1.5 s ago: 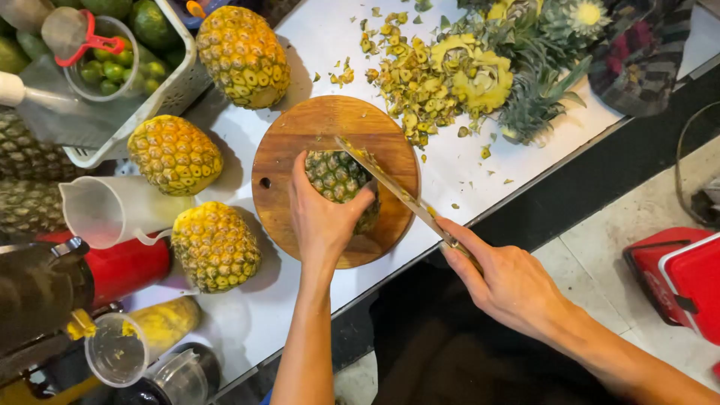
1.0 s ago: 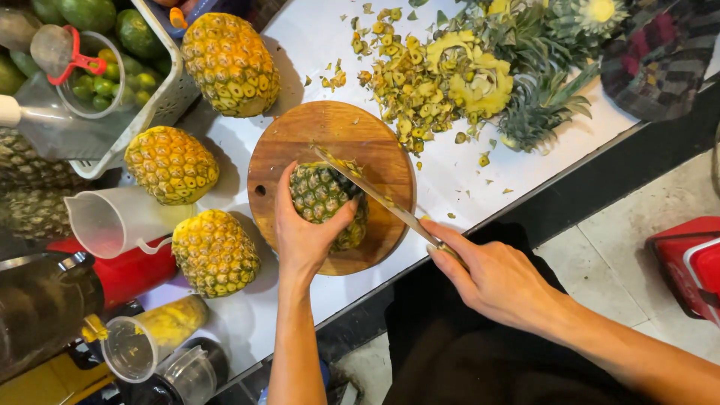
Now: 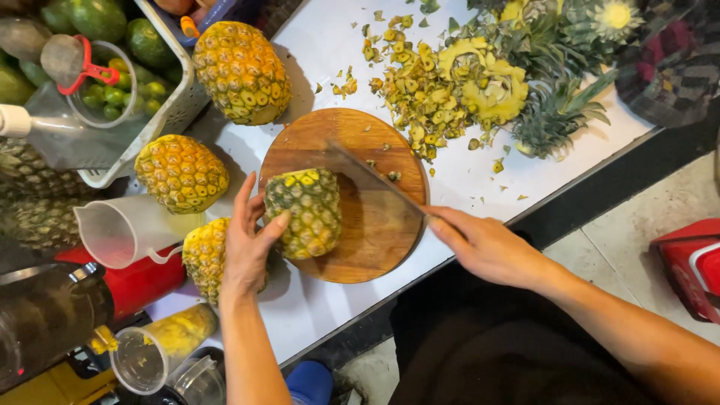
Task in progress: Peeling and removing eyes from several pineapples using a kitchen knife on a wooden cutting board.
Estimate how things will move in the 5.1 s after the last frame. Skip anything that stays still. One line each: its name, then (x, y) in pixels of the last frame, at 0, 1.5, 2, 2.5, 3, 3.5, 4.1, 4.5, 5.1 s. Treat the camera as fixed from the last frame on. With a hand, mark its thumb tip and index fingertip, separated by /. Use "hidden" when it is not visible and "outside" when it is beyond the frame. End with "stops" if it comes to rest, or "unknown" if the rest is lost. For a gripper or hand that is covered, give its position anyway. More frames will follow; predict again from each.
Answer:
green pineapple: (303, 213) (349, 197) (344, 206) (318, 206) (349, 201) (353, 195) (342, 201) (340, 202) (302, 202)
kitchen knife with wooden handle: (396, 191) (410, 201) (378, 180) (401, 202) (396, 201) (391, 180) (409, 206) (393, 187) (446, 169)
left hand: (288, 217)/(255, 174) (375, 211)/(318, 163) (364, 222)/(316, 171) (320, 221)/(283, 166) (378, 209)/(316, 165) (386, 202)/(322, 159) (359, 205)/(321, 162) (350, 207)/(320, 161) (269, 189)/(260, 158)
right hand: (433, 227)/(423, 209) (454, 254)/(439, 214) (422, 224)/(412, 193) (437, 236)/(425, 221) (439, 255)/(430, 212) (431, 233)/(426, 196) (455, 261)/(441, 224) (435, 240)/(421, 200) (474, 219)/(468, 199)

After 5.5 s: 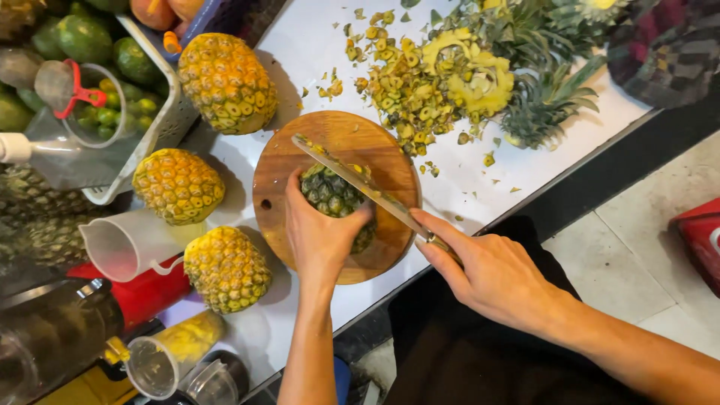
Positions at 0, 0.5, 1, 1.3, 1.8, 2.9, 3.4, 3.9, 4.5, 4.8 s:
green pineapple: (336, 200) (342, 199) (344, 200) (337, 206) (330, 214) (329, 204) (324, 210) (311, 244) (238, 334) (297, 259)
kitchen knife with wooden handle: (376, 196) (388, 192) (379, 190) (392, 205) (367, 185) (375, 207) (389, 212) (404, 202) (354, 239) (423, 147)
left hand: (366, 205)/(294, 169) (372, 203)/(302, 168) (371, 209)/(303, 172) (367, 210)/(301, 174) (353, 223)/(304, 178) (354, 204)/(287, 177) (351, 207)/(291, 181) (313, 251)/(275, 217) (230, 358)/(175, 321) (280, 261)/(245, 247)
right hand: (422, 251)/(416, 207) (437, 247)/(424, 205) (430, 244)/(419, 204) (444, 258)/(430, 216) (411, 227)/(400, 195) (427, 259)/(416, 213) (433, 261)/(423, 222) (440, 240)/(430, 214) (398, 245)/(394, 242) (441, 172)/(447, 189)

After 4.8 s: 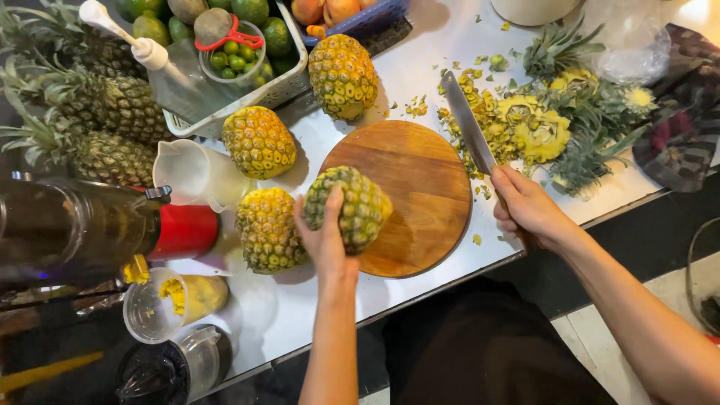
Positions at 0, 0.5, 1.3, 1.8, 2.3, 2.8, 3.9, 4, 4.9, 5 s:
green pineapple: (348, 208) (388, 183) (389, 163) (390, 164) (388, 167) (362, 172) (403, 167) (403, 168) (348, 172) (353, 175)
kitchen knife with wooden handle: (481, 154) (459, 186) (432, 170) (444, 180) (431, 155) (442, 189) (457, 188) (443, 169) (479, 150) (477, 172)
left hand: (342, 198)/(301, 187) (366, 194)/(304, 186) (416, 175)/(359, 135) (413, 178)/(365, 134) (407, 176)/(369, 133) (356, 170)/(321, 135) (425, 177)/(379, 138) (428, 180)/(382, 136) (331, 165)/(319, 142) (372, 175)/(333, 147)
right hand: (490, 178)/(489, 195) (482, 222)/(474, 207) (471, 220)/(465, 188) (476, 227)/(467, 197) (460, 194)/(452, 175) (470, 217)/(461, 208) (487, 234)/(479, 205) (472, 216)/(468, 191) (497, 191)/(491, 180) (487, 202)/(481, 185)

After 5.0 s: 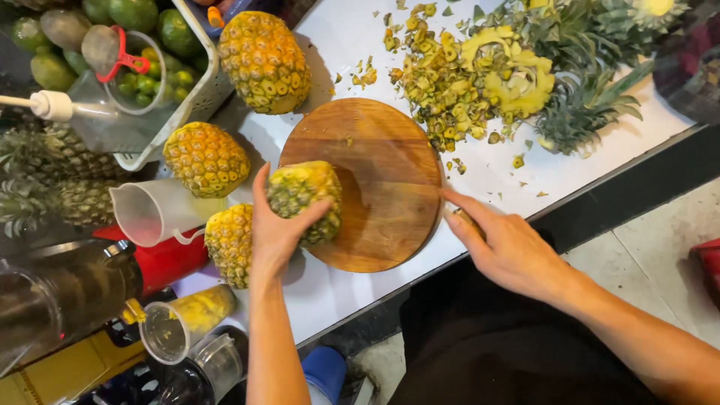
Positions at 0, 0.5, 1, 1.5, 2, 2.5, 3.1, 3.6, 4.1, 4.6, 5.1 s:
green pineapple: (304, 202) (350, 178) (351, 185) (346, 191) (318, 202) (340, 182) (349, 188) (348, 197) (337, 199) (295, 199) (345, 183)
kitchen knife with wooden handle: (439, 180) (394, 184) (407, 194) (386, 179) (388, 195) (387, 191) (409, 202) (376, 177) (400, 199) (420, 180) (404, 203)
left hand: (322, 202)/(278, 170) (378, 191)/(319, 151) (374, 191)/(316, 154) (358, 203)/(315, 159) (311, 218)/(268, 169) (368, 194)/(303, 154) (373, 194)/(308, 158) (366, 205)/(313, 161) (342, 213)/(307, 164) (314, 199)/(270, 173) (366, 182)/(302, 160)
right hand: (452, 219)/(447, 190) (437, 238)/(432, 196) (444, 248)/(438, 205) (425, 228)/(417, 195) (418, 224)/(412, 210) (428, 246)/(422, 200) (439, 255)/(435, 211) (419, 228)/(413, 187) (435, 242)/(423, 213) (448, 225)/(442, 191) (441, 261)/(436, 213)

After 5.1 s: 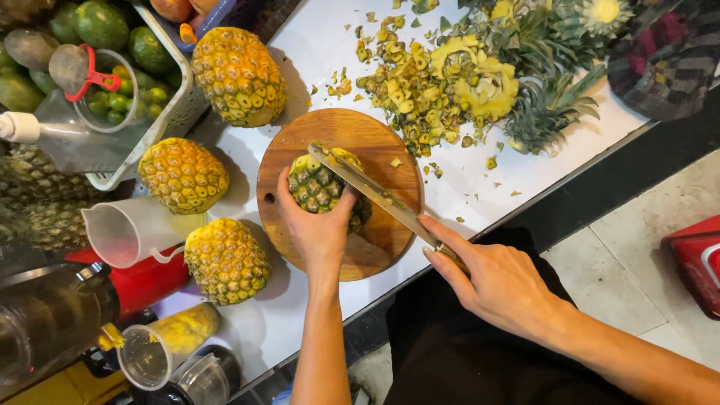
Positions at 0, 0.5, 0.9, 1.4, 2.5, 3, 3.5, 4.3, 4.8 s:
green pineapple: (328, 188) (327, 195) (323, 206) (294, 319) (206, 356) stops
kitchen knife with wooden handle: (389, 204) (377, 189) (365, 182) (438, 122) (414, 168) (435, 109) (397, 177) (357, 203) (383, 142)
large orange-yellow pineapple: (238, 77) (238, 77) (238, 77) (238, 77) (238, 77) (246, 53) (211, 59) (205, 86) (205, 86)
left hand: (351, 186)/(287, 168) (351, 190)/(289, 173) (338, 206)/(288, 183) (298, 344)/(249, 298) (234, 197)/(191, 169) (279, 62)/(225, 84) (251, 63)/(189, 87) (214, 247)/(214, 223) (365, 203)/(359, 145)
right hand: (430, 258)/(422, 211) (415, 236)/(403, 197) (400, 224)/(394, 198) (443, 162)/(446, 172) (451, 209)/(441, 187) (435, 165)/(426, 153) (421, 225)/(410, 188) (364, 228)/(365, 231) (401, 190)/(408, 122)

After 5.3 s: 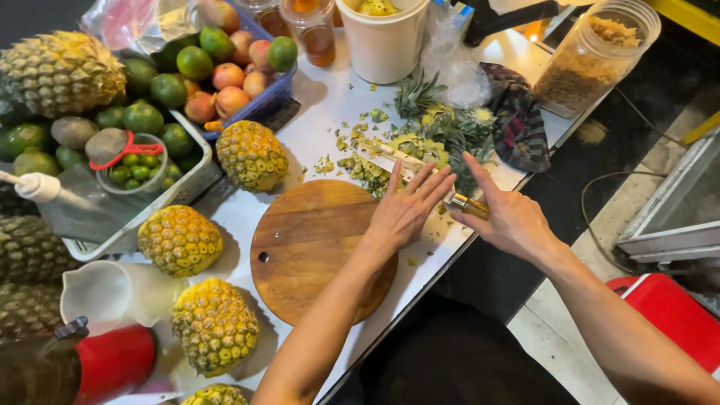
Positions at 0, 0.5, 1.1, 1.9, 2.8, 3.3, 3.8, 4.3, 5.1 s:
kitchen knife with wooden handle: (428, 186) (479, 186) (474, 171) (489, 186) (372, 254) stops
dark checkered cloth: (518, 118) (518, 118) (518, 118) (518, 118) (533, 114) (581, 11) (491, 108) (519, 340) outside
left hand: (421, 208)/(451, 174) (371, 176)/(390, 138) (487, 186)/(481, 138) (405, 185)/(397, 142) (356, 224)/(352, 215) (536, 30)/(489, 1) (517, 121)/(491, 111) (505, 370)/(480, 349) outside
right hand: (455, 219)/(471, 152) (513, 224)/(523, 148) (499, 178)/(482, 192) (511, 202)/(486, 193) (530, 108)/(547, 85) outside (472, 87)/(482, 94) unknown

